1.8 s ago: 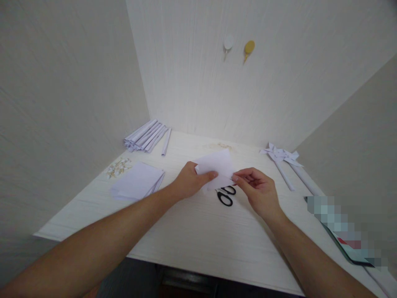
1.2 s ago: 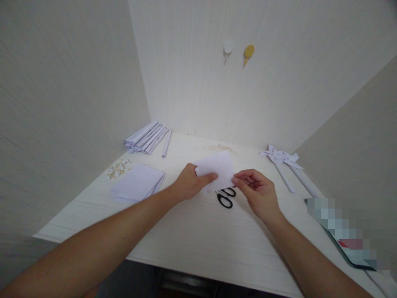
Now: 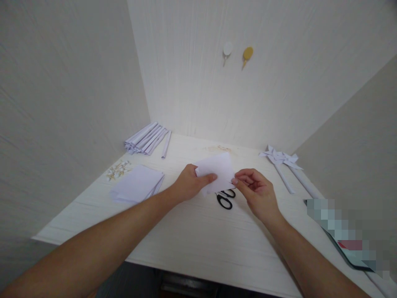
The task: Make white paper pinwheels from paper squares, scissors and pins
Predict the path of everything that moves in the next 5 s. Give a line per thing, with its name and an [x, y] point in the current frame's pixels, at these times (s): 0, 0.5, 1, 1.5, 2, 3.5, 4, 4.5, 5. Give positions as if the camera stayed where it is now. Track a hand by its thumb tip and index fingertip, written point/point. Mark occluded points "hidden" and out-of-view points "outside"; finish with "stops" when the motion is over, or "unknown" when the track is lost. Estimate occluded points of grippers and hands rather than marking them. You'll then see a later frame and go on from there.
white paper square with diagonal cuts: [216, 173] [216, 173] [216, 173] [220, 183] [214, 177] [213, 172] stops
left hand: [219, 177]/[215, 177] [218, 174]/[216, 174] [218, 174]/[216, 174] [218, 186]/[216, 184] [217, 175]/[212, 171] stops
right hand: [231, 180]/[236, 177] [229, 185]/[236, 173] [228, 186]/[234, 173] [232, 181]/[236, 175] [231, 188]/[235, 172] [229, 188]/[230, 183] [230, 183]/[232, 183] stops

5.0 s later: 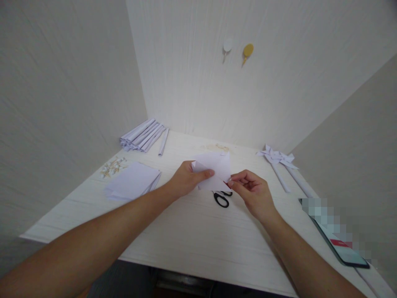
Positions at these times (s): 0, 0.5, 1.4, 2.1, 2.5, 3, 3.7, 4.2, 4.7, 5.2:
white paper square with diagonal cuts: [212, 171] [212, 171] [213, 171] [213, 172] [212, 172] [212, 173] [213, 172] [211, 171] [184, 229] [155, 264]
left hand: [217, 173]/[215, 172] [216, 174]/[214, 173] [216, 174]/[214, 172] [216, 174]/[214, 173] [216, 174]/[214, 174] [216, 175]/[214, 174] [216, 175]/[214, 172] [216, 174]/[212, 174] [187, 241]/[185, 222] [157, 287]/[164, 247]
right hand: [227, 182]/[232, 183] [227, 181]/[233, 181] [227, 182]/[233, 180] [228, 180]/[234, 176] [227, 180]/[234, 176] [226, 181]/[234, 177] [227, 181]/[233, 174] [230, 180]/[234, 174] [225, 261]/[233, 224] outside/[215, 243]

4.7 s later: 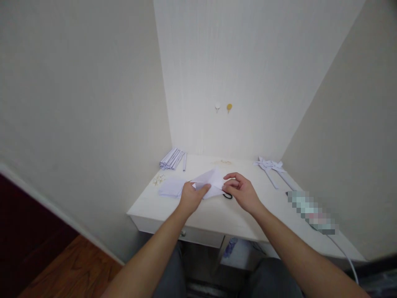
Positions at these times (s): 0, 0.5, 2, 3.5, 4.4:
white paper square with diagonal cuts: [209, 183] [203, 188] [189, 192] [196, 199] [199, 201]
black-handled scissors: [227, 195] hidden [234, 205] [237, 250] [238, 248]
left hand: [211, 185]/[209, 185] [205, 189]/[204, 189] [193, 193]/[190, 185] [200, 202]/[194, 184] [202, 203]/[197, 186]
right hand: [222, 187]/[224, 180] [217, 192]/[219, 184] [236, 217]/[240, 223] [221, 291]/[237, 290] [222, 276]/[237, 281]

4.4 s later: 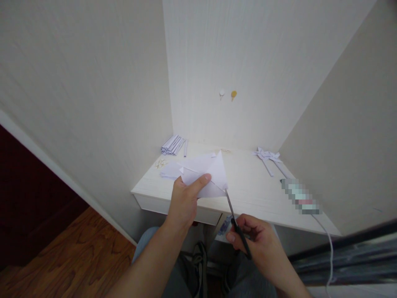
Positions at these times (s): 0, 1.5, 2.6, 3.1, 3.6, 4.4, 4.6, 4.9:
white paper square with diagonal cuts: [205, 174] [206, 178] [223, 191] [225, 192] [221, 197] [212, 184] stops
black-handled scissors: [235, 222] [240, 220] [252, 196] [256, 203] [255, 203] [242, 228] stops
left hand: [210, 174]/[203, 162] [211, 177]/[209, 176] [223, 191]/[221, 190] [225, 193]/[223, 192] [225, 196]/[224, 194] [214, 184]/[213, 177] stops
right hand: [224, 234]/[236, 240] [231, 227]/[239, 228] [238, 203]/[242, 203] [237, 209]/[243, 208] [238, 213]/[242, 210] [231, 238]/[232, 242] [230, 239]/[233, 247] [230, 237]/[236, 248]

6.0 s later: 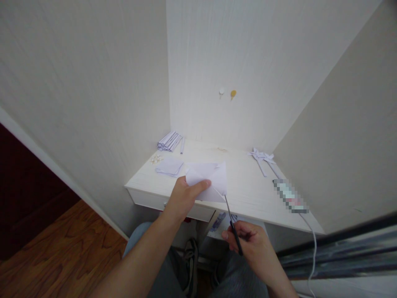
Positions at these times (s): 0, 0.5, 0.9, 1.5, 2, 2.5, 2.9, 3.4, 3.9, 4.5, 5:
white paper square with diagonal cuts: [207, 181] [207, 182] [201, 184] [212, 211] [214, 200] [213, 193] [204, 190] [201, 189] stops
black-handled scissors: [232, 223] [232, 224] [253, 209] [243, 195] [251, 192] [246, 195] [230, 205] [227, 201] [236, 195] [223, 196] [205, 209]
left hand: [210, 181]/[208, 177] [210, 180]/[207, 176] [204, 184]/[202, 181] [209, 215]/[214, 214] [208, 195]/[207, 192] [216, 194]/[215, 190] [206, 190]/[205, 186] [202, 189]/[200, 185] [200, 188]/[198, 184] [200, 188]/[198, 183] [204, 188]/[203, 185]
right hand: [222, 232]/[232, 246] [221, 234]/[230, 248] [237, 217]/[239, 220] [229, 208]/[230, 204] [233, 201]/[236, 198] [228, 200]/[232, 198] [221, 214]/[219, 210] [225, 212]/[220, 211] [228, 205]/[225, 205] [222, 209]/[219, 213] [210, 223]/[210, 226]

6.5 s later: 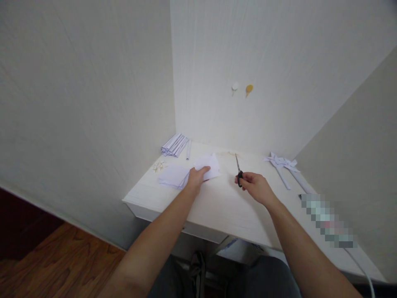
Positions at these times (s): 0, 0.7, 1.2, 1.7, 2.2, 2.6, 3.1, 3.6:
white paper square with diagonal cuts: [207, 167] [222, 160] [221, 130] [224, 105] stops
black-handled scissors: [239, 171] [225, 175] [245, 139] [257, 132] [257, 133] [257, 133] [258, 132] [257, 136]
left hand: [212, 168]/[208, 165] [224, 162]/[223, 158] [225, 131]/[221, 130] [231, 102]/[226, 100] [233, 103]/[227, 97] [235, 103]/[230, 98] [234, 103]/[229, 97] [232, 103]/[228, 101]
right hand: [236, 180]/[236, 184] [223, 174]/[225, 177] [239, 144]/[242, 148] [252, 140]/[256, 143] [252, 141]/[258, 144] [251, 140]/[260, 145] [251, 140]/[262, 145] [253, 143]/[263, 146]

